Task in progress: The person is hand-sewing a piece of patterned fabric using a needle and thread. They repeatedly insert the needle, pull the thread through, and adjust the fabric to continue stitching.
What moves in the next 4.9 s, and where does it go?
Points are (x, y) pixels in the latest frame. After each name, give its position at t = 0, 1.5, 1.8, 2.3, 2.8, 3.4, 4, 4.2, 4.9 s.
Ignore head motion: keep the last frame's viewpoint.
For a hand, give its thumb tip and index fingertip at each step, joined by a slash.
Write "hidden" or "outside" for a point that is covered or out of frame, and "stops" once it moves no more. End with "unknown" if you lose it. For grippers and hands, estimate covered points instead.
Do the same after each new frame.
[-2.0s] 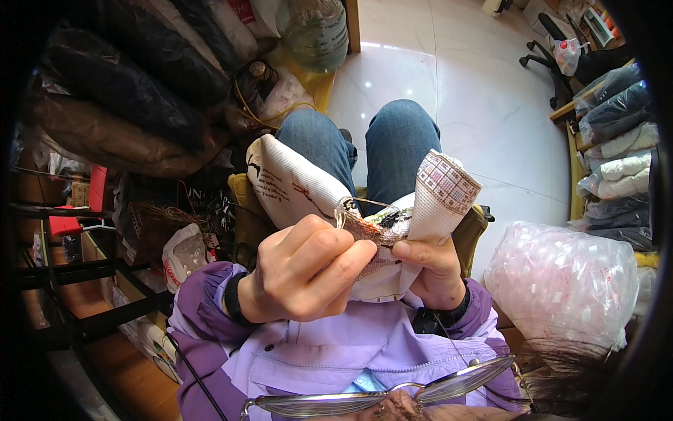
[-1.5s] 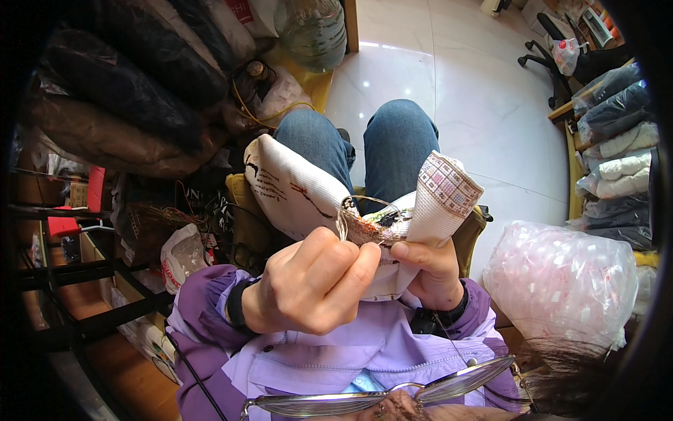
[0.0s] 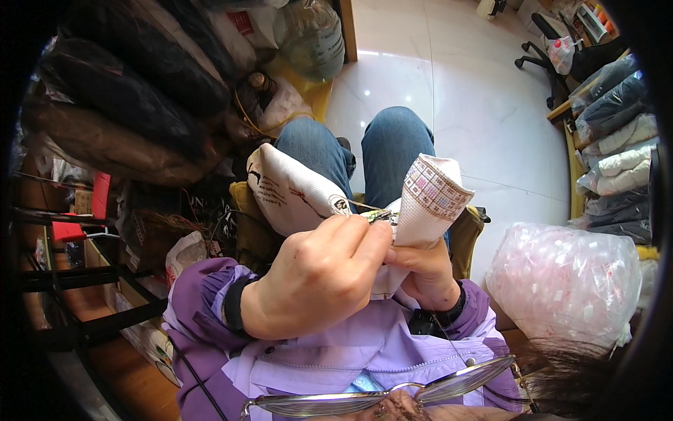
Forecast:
white cross-stitch fabric: (391, 225) (380, 234) (381, 234) (383, 238) (378, 240) (390, 236) (370, 237) stops
sewing needle with thread: (379, 218) (369, 224) (368, 226) (371, 233) (374, 239) (374, 262) (349, 266) (72, 173) (373, 255)
left hand: (367, 250)/(381, 235) (342, 252)/(369, 234) (342, 253)/(367, 235) (357, 232)/(370, 214) (351, 226)/(377, 220) (367, 248)/(374, 233) (307, 281)/(299, 277) (98, 196)/(93, 207) (334, 265)/(362, 246)
right hand: (386, 255)/(384, 215) (384, 262)/(381, 218) (383, 263)/(381, 219) (380, 264)/(377, 218) (377, 267)/(375, 219) (377, 267)/(379, 221) (383, 256)/(380, 218) (383, 261)/(379, 217) (381, 266)/(381, 223)

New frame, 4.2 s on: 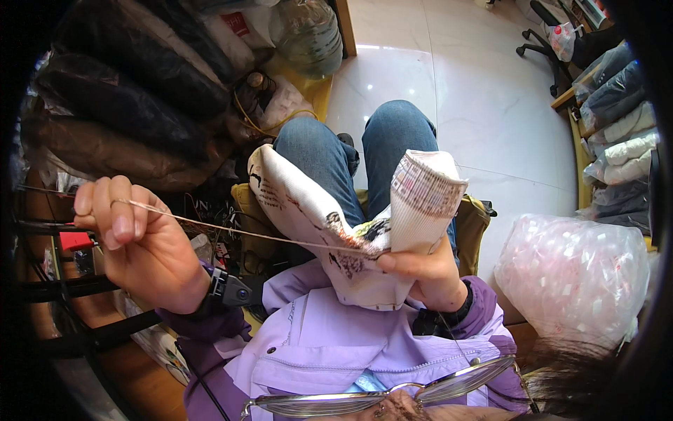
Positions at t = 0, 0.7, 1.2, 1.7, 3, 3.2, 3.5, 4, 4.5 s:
white cross-stitch fabric: (370, 240) (373, 242) (373, 242) (373, 241) (375, 241) (374, 241) (389, 236) (380, 244) (388, 233)
sewing needle with thread: (67, 194) (371, 259) (370, 260) (370, 260) (368, 255) (368, 255) (363, 218) (376, 249) (373, 243)
left hand: (94, 214)/(90, 224) (332, 269)/(359, 250) (336, 262)/(367, 256) (340, 265)/(369, 255) (333, 262)/(364, 250) (335, 265)/(363, 249) (343, 264)/(370, 242) (355, 241)/(375, 222) (371, 261)/(384, 254)

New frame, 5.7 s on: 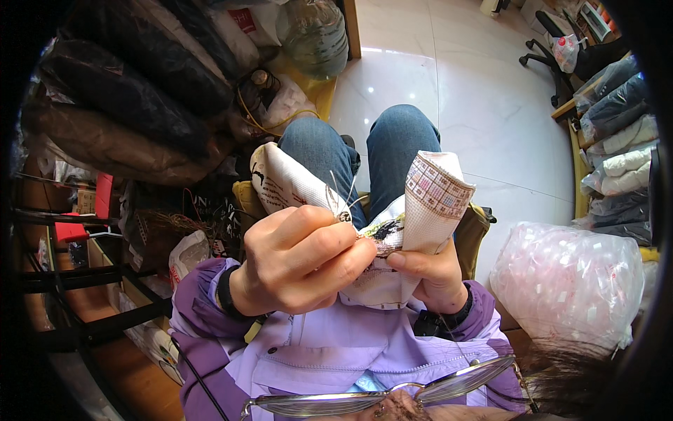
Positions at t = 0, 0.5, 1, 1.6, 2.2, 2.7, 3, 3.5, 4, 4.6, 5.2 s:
white cross-stitch fabric: (383, 238) (383, 238) (393, 237) (401, 238) (377, 234) (377, 240) (388, 237) (390, 237) (392, 249) (410, 226) (391, 230)
sewing needle with thread: (366, 238) (366, 238) (365, 212) (390, 229) (384, 259) (376, 243) (371, 233) (375, 231) hidden hidden (386, 250)
left hand: (344, 257)/(364, 242) (336, 261)/(374, 242) (355, 255)/(376, 236) (355, 246)/(388, 229) (368, 290)/(375, 290) (257, 218)/(253, 200) (342, 257)/(378, 239) (350, 259)/(377, 244) (370, 241)/(393, 226) (386, 252)/(407, 242) (388, 258)/(374, 237)
right hand: (391, 261)/(388, 215) (391, 263)/(389, 216) (391, 264)/(391, 215) (393, 262)/(389, 217) (398, 252)/(391, 215) (393, 261)/(392, 209) (392, 263)/(392, 214) (392, 264)/(393, 214) (391, 266)/(389, 216) (429, 252)/(400, 209) (430, 237)/(402, 206)

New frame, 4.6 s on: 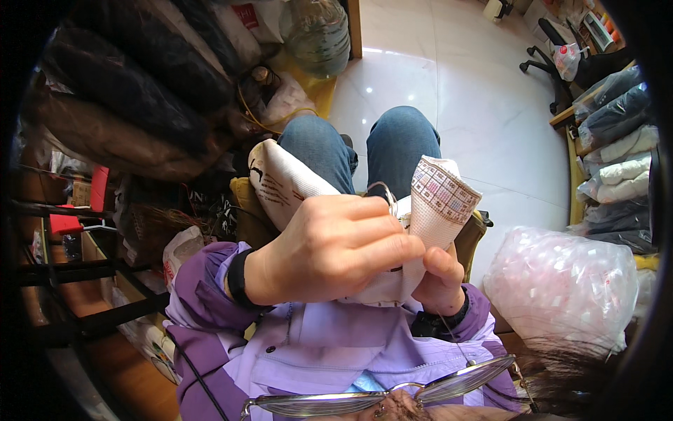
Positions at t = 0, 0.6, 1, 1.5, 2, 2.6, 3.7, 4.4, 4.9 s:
white cross-stitch fabric: (412, 227) (392, 231) (390, 228) (390, 229) (391, 230) (392, 230) (396, 233) (387, 233) (384, 235)
sewing needle with thread: hidden (388, 251) (388, 247) (388, 247) (390, 246) (398, 241) hidden (383, 251) (357, 219)
left hand: (388, 253)/(410, 243) (389, 259)/(377, 237) (384, 260)/(378, 244) stops
right hand: (431, 254)/(401, 211) (431, 239)/(402, 207) (433, 244)/(406, 211) (427, 235)/(396, 213) (426, 225)/(390, 214) (444, 230)/(386, 219) (426, 223)/(392, 211) (414, 238)/(380, 218) (410, 237)/(383, 215)

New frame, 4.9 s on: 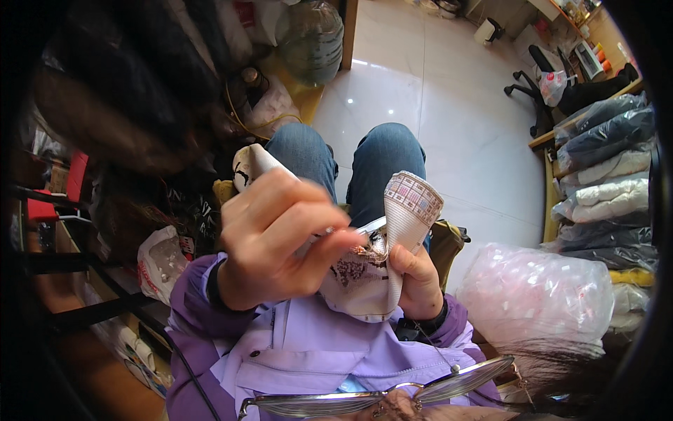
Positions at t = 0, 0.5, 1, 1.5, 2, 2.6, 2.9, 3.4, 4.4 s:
white cross-stitch fabric: (372, 246) (365, 249) (359, 253) (360, 251) (365, 251) (372, 252) stops
sewing needle with thread: (355, 230) (340, 244) (220, 152) (339, 247) (370, 259) (373, 253) (375, 251) (374, 249) (376, 244)
left hand: (369, 234)/(354, 215) (330, 243)/(321, 235) (171, 126)/(180, 149) (329, 248)/(325, 237) (339, 269)/(359, 256) (361, 248)/(362, 245) (362, 243)/(361, 242) (349, 245)/(358, 239) (359, 239)/(361, 237)
right hand: (398, 249)/(371, 227) (403, 253)/(379, 222) (389, 263)/(373, 227) (387, 260)/(373, 227) (389, 261)/(376, 228) (387, 266)/(375, 229) (385, 267)/(375, 229) (385, 269)/(373, 225) (388, 264)/(371, 229)

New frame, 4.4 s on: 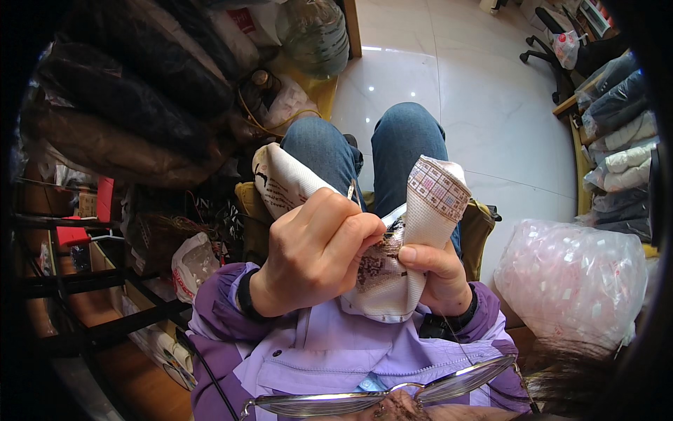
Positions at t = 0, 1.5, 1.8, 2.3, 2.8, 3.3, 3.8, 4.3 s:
white cross-stitch fabric: (389, 240) (386, 240) (379, 240) (380, 239) (382, 240) (383, 229) (372, 244) (376, 246)
sewing needle with thread: (390, 233) (378, 242) (377, 249) (377, 244) (380, 244) (276, 214) (121, 155) (371, 264)
left hand: (373, 229)/(372, 226) (346, 271)/(381, 246) (358, 243)/(362, 240) (359, 240)/(360, 238) (350, 243)/(366, 233) (374, 266)/(386, 244) (127, 166)/(132, 167) (336, 260)/(352, 251)
right hand: (406, 252)/(388, 217) (403, 256)/(395, 215) (403, 255)/(392, 215) (402, 255)/(388, 216) (401, 255)/(387, 217) (396, 259)/(395, 218) stops

